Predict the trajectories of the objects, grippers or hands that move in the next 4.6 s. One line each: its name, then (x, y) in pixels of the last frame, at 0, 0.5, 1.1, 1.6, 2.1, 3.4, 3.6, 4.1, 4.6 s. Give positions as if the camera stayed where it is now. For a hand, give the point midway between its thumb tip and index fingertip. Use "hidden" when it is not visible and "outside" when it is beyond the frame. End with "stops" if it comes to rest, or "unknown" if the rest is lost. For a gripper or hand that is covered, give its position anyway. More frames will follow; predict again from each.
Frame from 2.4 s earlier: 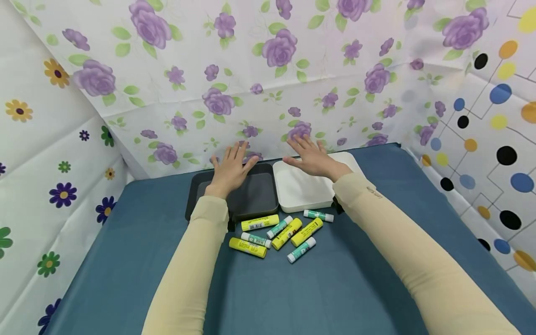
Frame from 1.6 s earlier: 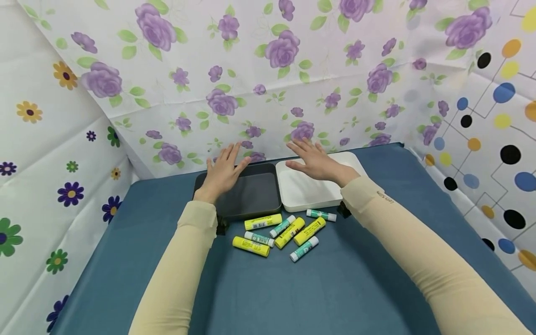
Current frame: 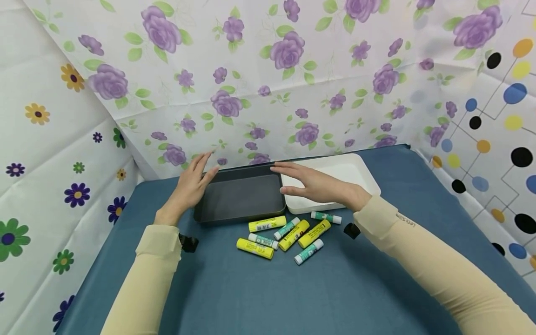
left hand: (212, 160) (198, 166) (193, 175) (193, 184) (191, 188) (197, 199) stops
right hand: (273, 180) (276, 186) (284, 193) (290, 201) (295, 220) (303, 248) (302, 250) stops

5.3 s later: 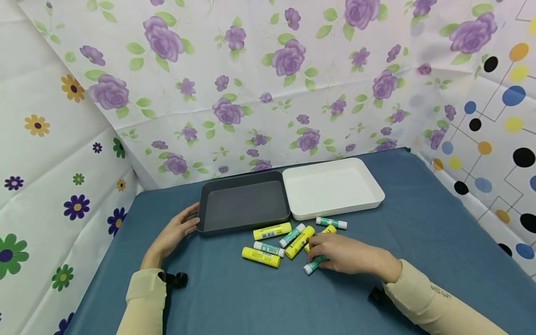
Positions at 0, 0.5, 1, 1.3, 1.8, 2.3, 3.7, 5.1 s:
green and white glue stick: (317, 263) (317, 264) (318, 263) (318, 256) (314, 237) (316, 213) (312, 173) (309, 179)
right hand: (309, 264) (309, 264) (309, 260) (310, 254) (306, 236) (308, 213) (306, 173) (305, 180)

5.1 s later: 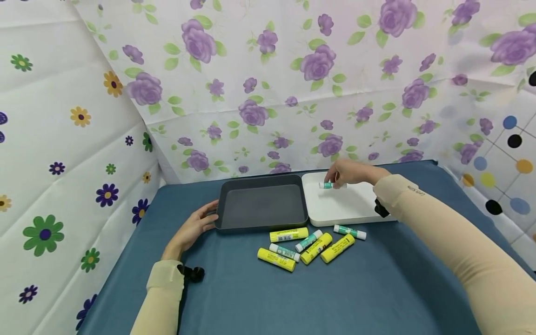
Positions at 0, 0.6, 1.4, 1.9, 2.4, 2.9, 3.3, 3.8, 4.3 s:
right hand: (325, 185) (325, 188) (323, 188) (323, 186) (324, 183) (322, 179) (325, 184) (335, 203) (343, 221)

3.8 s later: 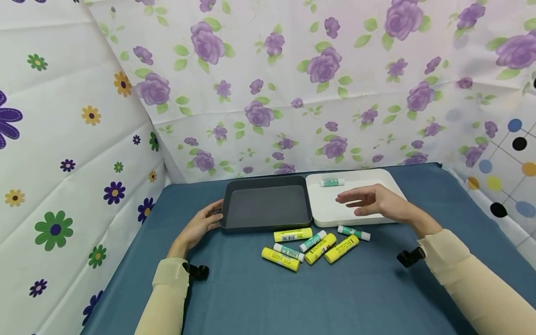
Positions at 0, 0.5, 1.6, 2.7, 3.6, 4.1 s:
right hand: (340, 203) (348, 221) (345, 237) (340, 247) stops

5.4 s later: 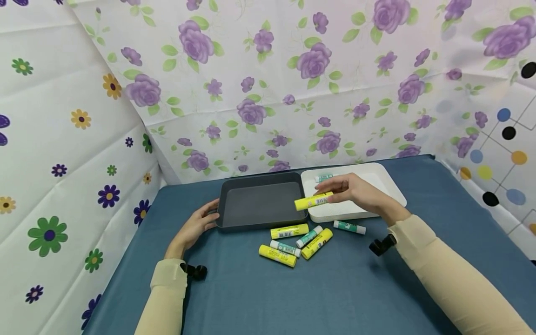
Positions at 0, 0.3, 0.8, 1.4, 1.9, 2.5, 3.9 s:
yellow glue stick: (314, 200) (306, 192) (293, 184) (276, 179) (263, 186) (264, 192) (262, 196)
right hand: (317, 193) (309, 185) (297, 177) (278, 172) (265, 179) (264, 185) (263, 189)

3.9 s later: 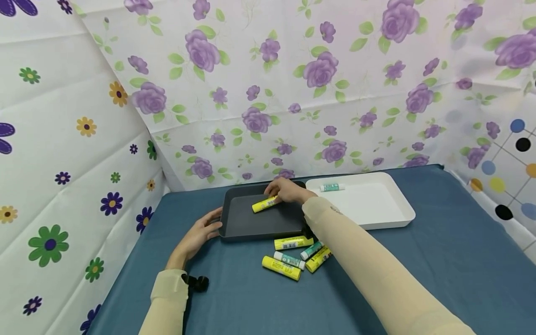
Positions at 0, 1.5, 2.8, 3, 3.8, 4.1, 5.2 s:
right hand: (267, 197) (283, 189) (326, 210) (328, 216) (329, 228) (328, 234) (328, 242)

